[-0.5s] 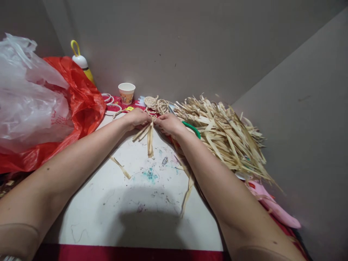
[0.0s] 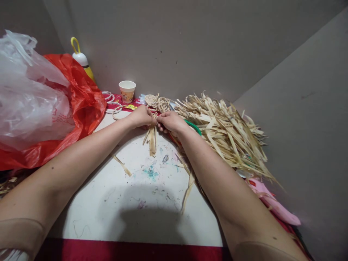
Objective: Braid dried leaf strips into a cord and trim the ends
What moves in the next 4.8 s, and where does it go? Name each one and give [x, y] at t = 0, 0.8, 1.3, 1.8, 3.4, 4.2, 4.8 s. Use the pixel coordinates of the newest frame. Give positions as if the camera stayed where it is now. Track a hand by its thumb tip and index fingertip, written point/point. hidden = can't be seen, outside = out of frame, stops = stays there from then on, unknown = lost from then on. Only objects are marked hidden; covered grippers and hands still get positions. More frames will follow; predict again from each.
left hand: [158, 126]/[155, 125] [157, 122]/[153, 123] [153, 122]/[154, 121] [152, 122]/[150, 122] [157, 125]/[155, 126] [156, 124]/[156, 123] [154, 121]/[153, 125]

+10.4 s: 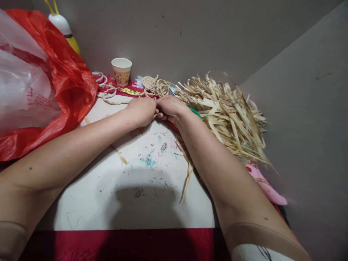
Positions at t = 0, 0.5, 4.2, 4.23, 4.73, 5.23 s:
braided dried leaf cord: [155, 102] [153, 102] [149, 104] stops
left hand: [157, 117]/[154, 113] [154, 124]/[155, 120] [149, 107]/[146, 108] [149, 107]/[147, 108] [150, 108]/[145, 106] [148, 111]/[146, 108]
right hand: [148, 105]/[156, 108] [152, 111]/[158, 109] [157, 91]/[159, 101] [159, 92]/[160, 100] [148, 102]/[150, 110] [148, 105]/[154, 108]

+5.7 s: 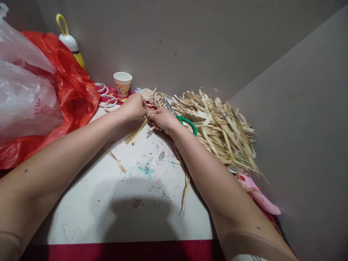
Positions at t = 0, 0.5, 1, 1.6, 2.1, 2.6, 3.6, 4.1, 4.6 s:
braided dried leaf cord: [148, 114] [154, 110] [159, 125] [152, 116] [151, 116] [151, 115] [149, 114] [146, 114] [150, 115]
right hand: [146, 116]/[150, 122] [151, 117]/[158, 117] unknown

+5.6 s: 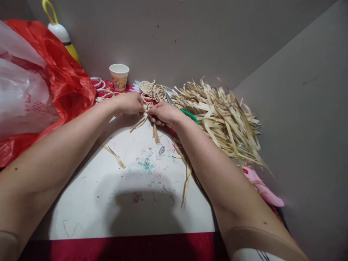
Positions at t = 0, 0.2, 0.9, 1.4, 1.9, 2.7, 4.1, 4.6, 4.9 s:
left hand: [145, 115]/[142, 115] [151, 115]/[147, 118] [158, 136]/[158, 131] [153, 111]/[151, 114] [147, 112]/[146, 112] [153, 115]/[149, 116] [151, 116]/[142, 110] [151, 113]/[143, 109] [151, 114]/[145, 111]
right hand: [147, 114]/[152, 115] [147, 113]/[152, 114] [151, 115]/[160, 113] [151, 112]/[156, 110] [148, 115]/[155, 114] [151, 116]/[155, 118] [142, 117]/[145, 119] [152, 101]/[156, 106] [144, 108]/[148, 117]

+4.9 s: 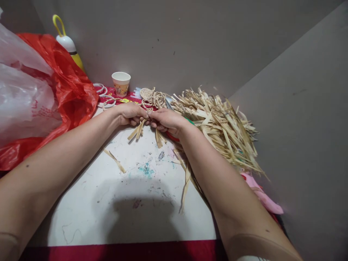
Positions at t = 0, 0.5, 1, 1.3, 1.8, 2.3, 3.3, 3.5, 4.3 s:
braided dried leaf cord: [148, 115] [150, 115] [154, 115] [156, 120] [152, 117] [150, 117] [148, 117] stops
left hand: [152, 120]/[146, 117] [150, 121]/[147, 120] [153, 123]/[150, 122] [154, 132]/[153, 131] [151, 120]/[153, 121] [152, 123]/[147, 123] unknown
right hand: [145, 114]/[148, 122] [148, 120]/[153, 122] [150, 119]/[153, 120] [151, 121]/[156, 122] [149, 120]/[156, 121] [149, 123]/[155, 125] [151, 124]/[154, 127] [148, 123]/[152, 127] [145, 127]/[147, 130]

